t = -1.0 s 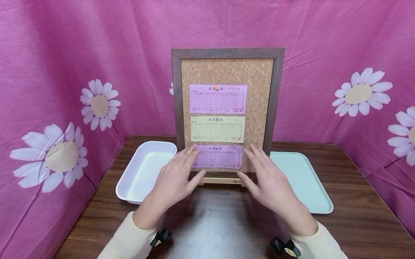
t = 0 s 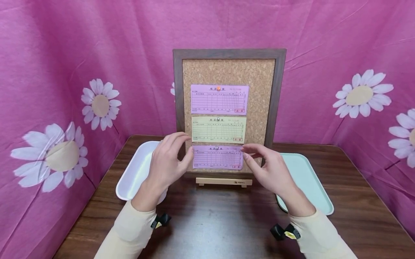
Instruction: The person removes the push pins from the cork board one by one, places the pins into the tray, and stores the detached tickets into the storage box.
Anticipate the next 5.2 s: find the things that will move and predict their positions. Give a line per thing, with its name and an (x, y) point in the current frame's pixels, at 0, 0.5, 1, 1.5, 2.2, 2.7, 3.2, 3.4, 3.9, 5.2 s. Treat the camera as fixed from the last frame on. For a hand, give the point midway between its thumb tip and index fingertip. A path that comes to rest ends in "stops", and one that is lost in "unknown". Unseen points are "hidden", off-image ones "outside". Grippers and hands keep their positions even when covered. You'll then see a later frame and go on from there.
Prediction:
left hand: (194, 143) (188, 133) (185, 127) (185, 120) (187, 110) (188, 108) (193, 102) (195, 99) (198, 95) (199, 100)
right hand: (248, 152) (246, 145) (246, 140) (246, 134) (242, 123) (240, 117) (241, 109) (240, 105) (236, 100) (231, 94)

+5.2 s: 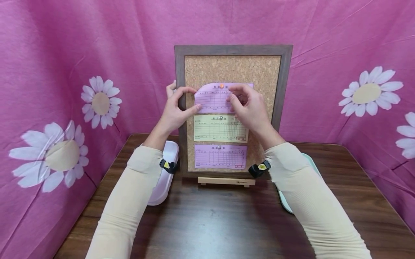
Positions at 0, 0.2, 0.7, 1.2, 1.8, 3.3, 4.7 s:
right hand: (234, 92) (234, 91) (232, 89) (227, 87) (227, 85) (227, 86) (231, 89)

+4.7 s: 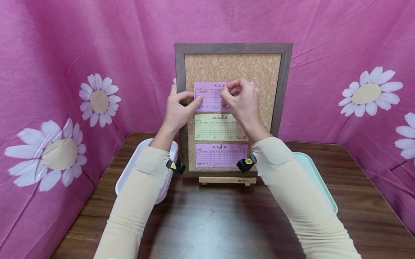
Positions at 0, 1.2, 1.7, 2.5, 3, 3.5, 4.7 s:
pink paper ticket: (223, 97) (218, 96) (212, 97) (203, 99) (196, 97) (187, 98) (166, 97)
orange push pin: (224, 89) (230, 94) (235, 96) (252, 97) (262, 96) (271, 97) (287, 107)
left hand: (203, 96) (197, 98) (192, 98) (183, 99) (176, 97) (169, 98) (147, 99)
right hand: (232, 88) (237, 94) (243, 96) (260, 96) (270, 94) (280, 94) (298, 103)

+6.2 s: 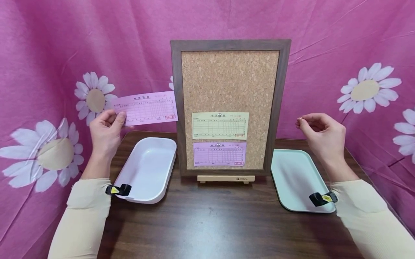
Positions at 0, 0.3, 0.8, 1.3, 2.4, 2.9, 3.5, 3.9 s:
pink paper ticket: (145, 109) (144, 115) (147, 126) (148, 135) (150, 153) (152, 155) (150, 163) (150, 164)
orange push pin: (298, 122) (301, 127) (301, 134) (298, 144) (294, 160) (294, 166) (294, 168) (294, 169)
left hand: (126, 112) (126, 116) (128, 124) (130, 133) (134, 151) (136, 153) (134, 153) (133, 150)
right hand: (307, 119) (310, 125) (309, 133) (308, 144) (302, 160) (301, 167) (301, 168) (303, 164)

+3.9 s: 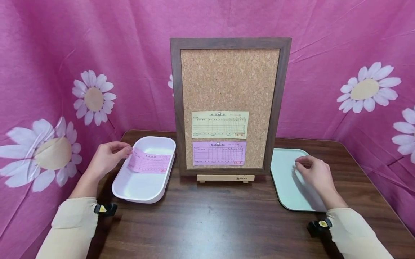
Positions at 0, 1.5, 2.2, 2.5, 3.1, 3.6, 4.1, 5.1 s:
left hand: (131, 149) (131, 144) (131, 145) (133, 145) (138, 142) (141, 140) (147, 139) (154, 139)
right hand: (303, 163) (309, 156) (306, 154) (306, 153) (306, 149) (302, 146) (300, 145) (293, 141)

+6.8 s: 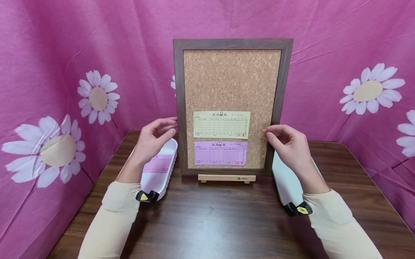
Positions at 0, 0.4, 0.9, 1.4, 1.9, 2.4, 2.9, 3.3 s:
left hand: (177, 128) (180, 125) (185, 124) (192, 124) (196, 122) (199, 122) stops
right hand: (272, 132) (267, 129) (260, 125) (255, 122) (250, 119) (244, 117) (237, 116) (232, 114)

